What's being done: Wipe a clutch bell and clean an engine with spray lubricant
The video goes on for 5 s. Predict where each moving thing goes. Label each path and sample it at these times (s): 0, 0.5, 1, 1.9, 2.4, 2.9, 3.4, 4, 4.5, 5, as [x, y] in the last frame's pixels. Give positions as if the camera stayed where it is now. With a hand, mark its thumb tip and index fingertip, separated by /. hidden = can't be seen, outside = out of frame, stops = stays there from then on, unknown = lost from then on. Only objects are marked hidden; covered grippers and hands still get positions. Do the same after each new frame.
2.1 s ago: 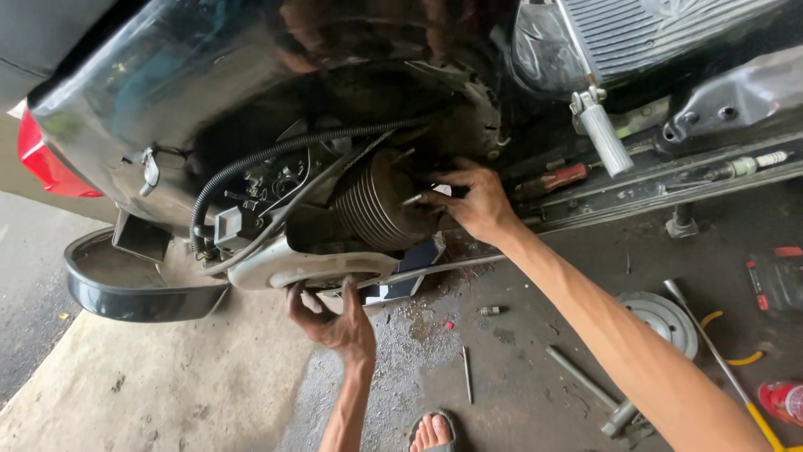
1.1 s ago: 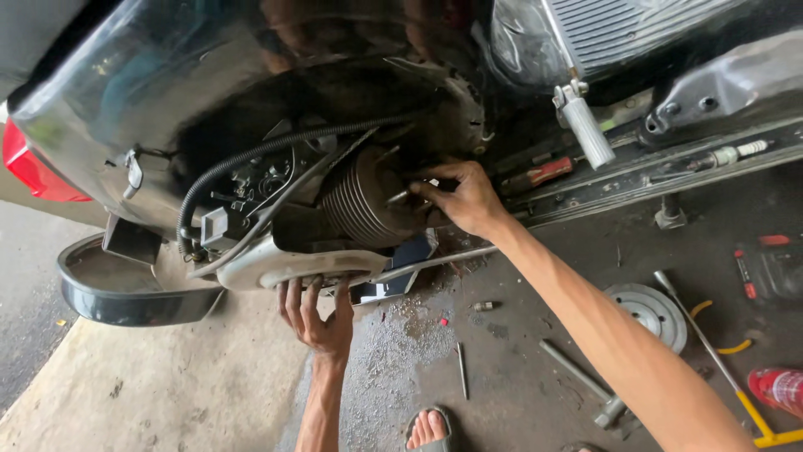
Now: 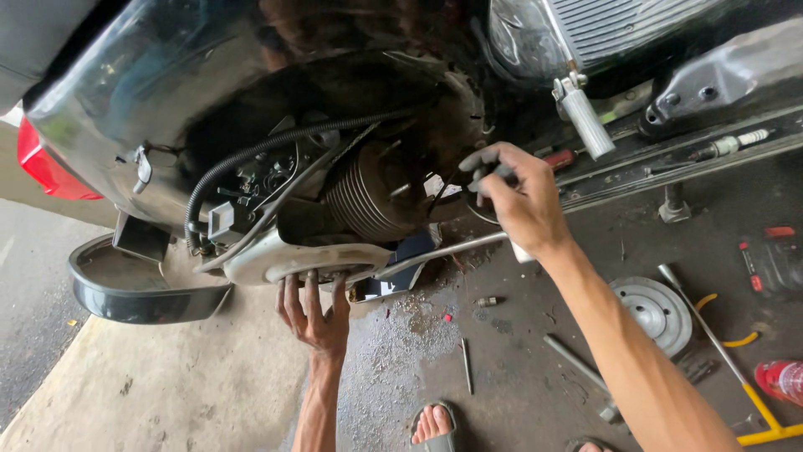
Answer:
small dark grey piece of sandpaper: [492, 177] [440, 169] [410, 167] [409, 181] [401, 182] [393, 181] [408, 170] [410, 190] [409, 180] [420, 179]
left hand: [344, 277]/[314, 274] [342, 278]/[318, 277] [327, 267]/[311, 262] [349, 181]/[350, 161] [350, 184]/[350, 167] [349, 186]/[350, 169] [351, 187]/[351, 169] [349, 184]/[347, 168] [346, 191]/[345, 169] [337, 187]/[335, 166]
right hand: [482, 183]/[463, 173] [424, 175]/[425, 160] [407, 170]/[398, 167] [410, 191]/[399, 182] [401, 188]/[390, 177] [396, 189]/[383, 176] [402, 172]/[394, 167] [407, 191]/[399, 181] [400, 180]/[393, 168] [413, 179]/[405, 167]

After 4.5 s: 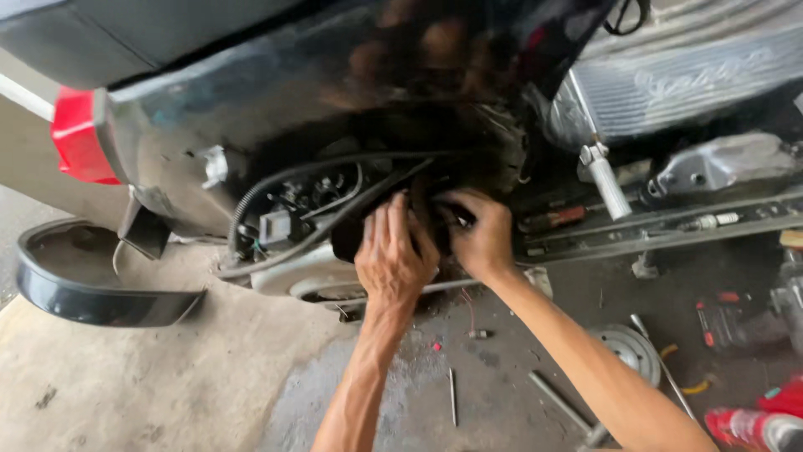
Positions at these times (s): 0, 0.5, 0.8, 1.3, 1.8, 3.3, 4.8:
small dark grey piece of sandpaper: [449, 211] [456, 211] [458, 211] [465, 216] [466, 223] [461, 204] [454, 205]
left hand: [405, 215]/[407, 194] [401, 210]/[401, 191] [412, 216]/[411, 199] [415, 206]/[417, 195] [413, 211]/[417, 198] [422, 212]/[425, 200] [420, 219]/[423, 202]
right hand: [439, 210]/[436, 198] [450, 210]/[444, 198] [448, 209]/[444, 200] [457, 219]/[454, 210] [456, 224]/[453, 216] [444, 204]/[447, 195] [432, 198]/[446, 201]

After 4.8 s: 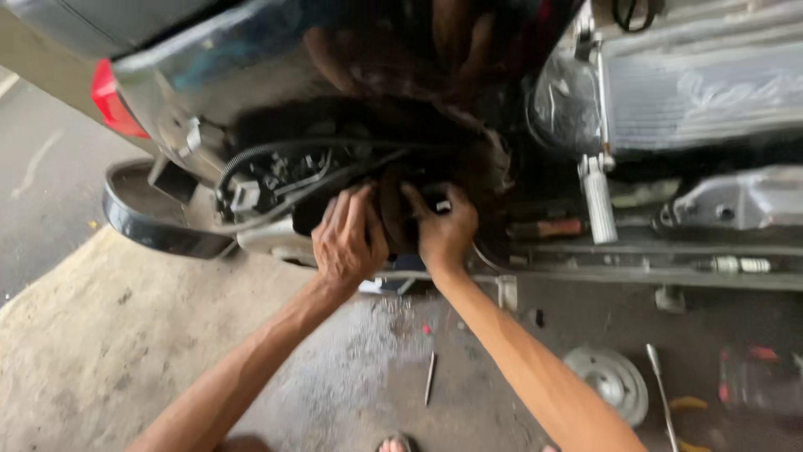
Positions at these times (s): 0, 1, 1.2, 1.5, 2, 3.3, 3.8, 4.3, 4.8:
right hand: [406, 186]/[423, 191] [415, 194]/[423, 192] [411, 198]/[425, 192] [411, 198]/[420, 193] [409, 198]/[419, 189] [405, 197]/[415, 190] [405, 205]/[415, 200] [407, 205]/[418, 201] [415, 217]/[417, 204]

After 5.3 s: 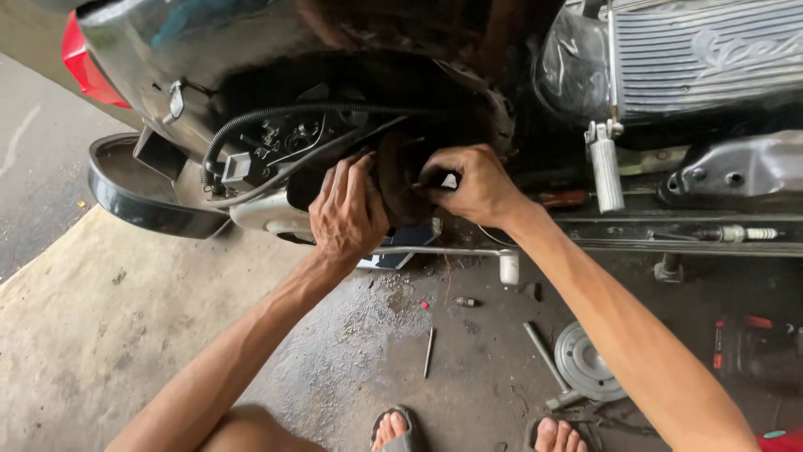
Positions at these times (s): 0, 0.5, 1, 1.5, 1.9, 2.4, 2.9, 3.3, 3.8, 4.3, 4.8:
small dark grey piece of sandpaper: [432, 180] [428, 170] [428, 174] [429, 177] [427, 177] [437, 179] [431, 167] [436, 180] [506, 219] [466, 138] [426, 182]
right hand: [420, 192]/[417, 184] [410, 184]/[410, 175] [423, 186]/[416, 180] [422, 186]/[410, 185] [414, 197]/[407, 183] [416, 190]/[419, 181] [408, 169]/[413, 163] [416, 182]/[423, 173] [518, 216]/[496, 212] [451, 137]/[461, 130] [417, 179]/[420, 171]

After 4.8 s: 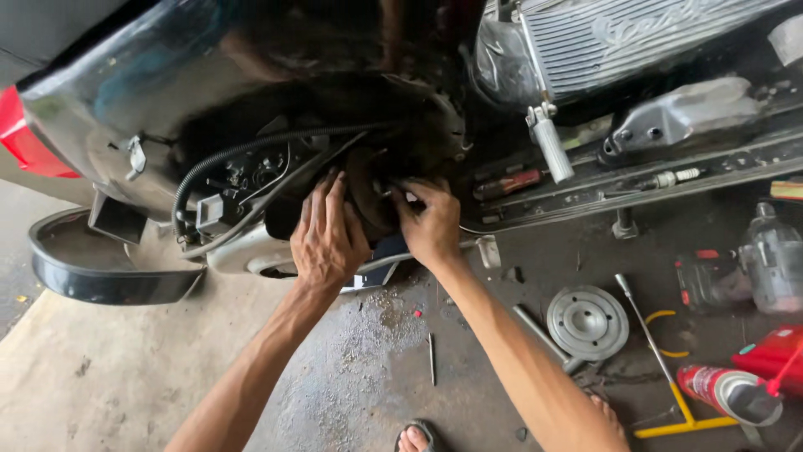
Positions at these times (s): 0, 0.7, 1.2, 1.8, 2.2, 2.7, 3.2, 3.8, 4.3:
small dark grey piece of sandpaper: [399, 192] [385, 187] [420, 182] [405, 210] [423, 171] [389, 173] [394, 175] [390, 174] [391, 184]
left hand: [346, 201]/[346, 173] [347, 198]/[348, 170] [394, 215]/[392, 193] [405, 218]/[408, 210] [337, 182]/[321, 154] [351, 192]/[351, 159] stops
right hand: [390, 191]/[391, 183] [388, 198]/[377, 182] [434, 191]/[437, 182] [417, 209]/[416, 195] [408, 167]/[408, 162] [388, 176]/[381, 165] [394, 180]/[382, 167] [394, 176]/[382, 169] [395, 182]/[382, 183]

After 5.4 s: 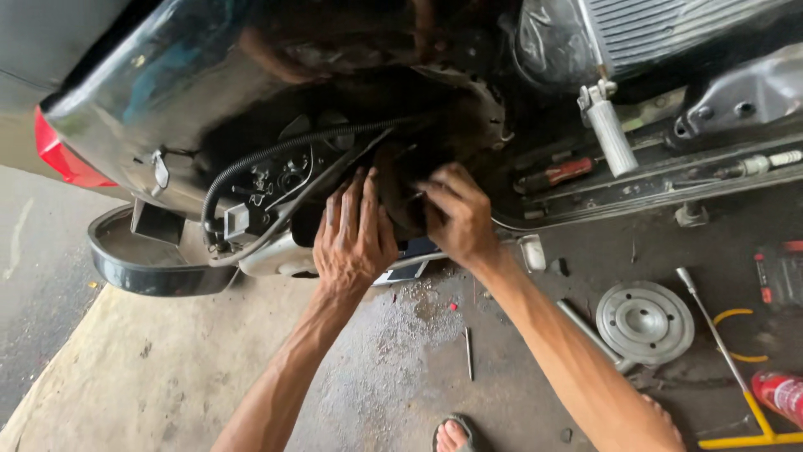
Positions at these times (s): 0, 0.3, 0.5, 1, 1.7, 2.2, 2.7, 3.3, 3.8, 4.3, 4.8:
small dark grey piece of sandpaper: [422, 192] [426, 192] [426, 194] [422, 200] [419, 175] [431, 191] [428, 185] [415, 181] stops
right hand: [425, 189]/[418, 193] [425, 195]/[421, 203] [422, 196]/[420, 204] [430, 201]/[417, 206] [421, 180]/[408, 172] [425, 203]/[420, 191] [424, 194]/[420, 178] [414, 184]/[407, 174] [420, 175]/[414, 172] [411, 189]/[406, 178] [415, 179]/[409, 166]

